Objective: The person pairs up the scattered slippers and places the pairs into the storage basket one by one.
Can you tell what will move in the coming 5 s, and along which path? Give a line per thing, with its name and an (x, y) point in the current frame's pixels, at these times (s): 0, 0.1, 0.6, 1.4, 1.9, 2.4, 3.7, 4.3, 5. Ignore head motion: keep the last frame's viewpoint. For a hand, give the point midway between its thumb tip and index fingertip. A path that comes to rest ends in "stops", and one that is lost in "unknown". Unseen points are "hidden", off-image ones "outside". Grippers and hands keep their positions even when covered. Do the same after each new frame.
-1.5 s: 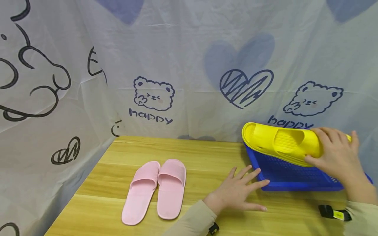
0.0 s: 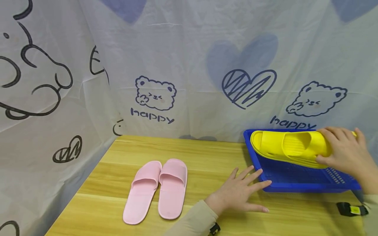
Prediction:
nested pair of yellow slippers: (300, 148) (300, 148) (298, 149) (294, 152) (295, 152) (295, 152) (295, 152) (291, 153) (289, 153)
right hand: (310, 142) (310, 142) (306, 143) (299, 145) (296, 145) (297, 145) (292, 141) (290, 140) (288, 139)

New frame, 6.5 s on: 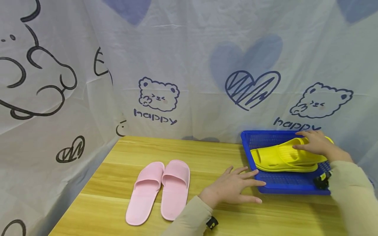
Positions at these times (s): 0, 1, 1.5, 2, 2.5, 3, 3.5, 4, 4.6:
right hand: (289, 139) (286, 140) (286, 140) (287, 138) (291, 134) (292, 131) (292, 132) (289, 137) (282, 146)

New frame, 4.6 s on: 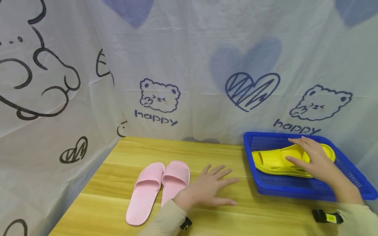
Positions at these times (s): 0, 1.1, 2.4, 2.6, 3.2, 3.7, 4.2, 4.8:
left hand: (234, 187) (198, 181) (170, 171) (168, 170) (162, 168) (160, 168) stops
right hand: (282, 147) (258, 166) (213, 176) (206, 176) (194, 171) (185, 169) (177, 169) (174, 168)

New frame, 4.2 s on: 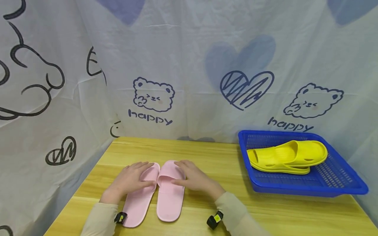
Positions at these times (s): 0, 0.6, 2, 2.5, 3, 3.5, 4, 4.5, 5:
pink slipper: (141, 194) (141, 194) (141, 193) (141, 191) (142, 186) (144, 180) (144, 175) (144, 174) (146, 168)
pink slipper: (171, 190) (171, 190) (172, 189) (172, 188) (175, 185) (178, 178) (182, 172) (185, 167) (187, 163)
left hand: (155, 170) (155, 171) (154, 171) (152, 167) (150, 164) (147, 159) (144, 156) (142, 154) (141, 150)
right hand: (173, 169) (169, 168) (169, 167) (171, 165) (176, 161) (180, 156) (185, 151) (190, 147) (195, 144)

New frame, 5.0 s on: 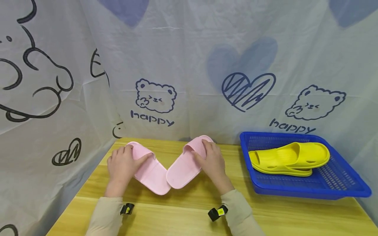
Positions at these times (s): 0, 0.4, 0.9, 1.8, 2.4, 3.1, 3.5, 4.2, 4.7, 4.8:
pink slipper: (148, 168) (150, 165) (151, 162) (159, 162) (162, 163) (166, 164) (167, 166) (164, 164) stops
pink slipper: (188, 163) (190, 160) (193, 157) (196, 157) (196, 157) (195, 156) (194, 157) (190, 156) (187, 156) (186, 156)
left hand: (143, 150) (145, 146) (146, 145) (152, 147) (155, 147) (160, 148) (161, 149) (157, 148) (155, 147) (154, 146)
right hand: (196, 145) (199, 143) (202, 142) (204, 142) (203, 142) (202, 142) (201, 142) (198, 143) stops

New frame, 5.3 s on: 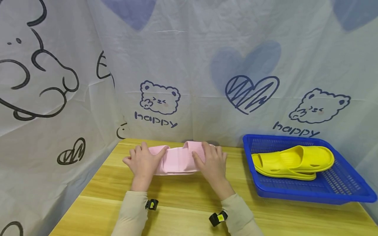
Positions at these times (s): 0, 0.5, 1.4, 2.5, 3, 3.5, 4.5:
pink slipper: (186, 158) (184, 157) (184, 157) (183, 157) (181, 158) (179, 158) (177, 159)
right hand: (196, 147) (190, 151) (192, 154) (190, 154) (189, 155) (188, 156) (186, 157)

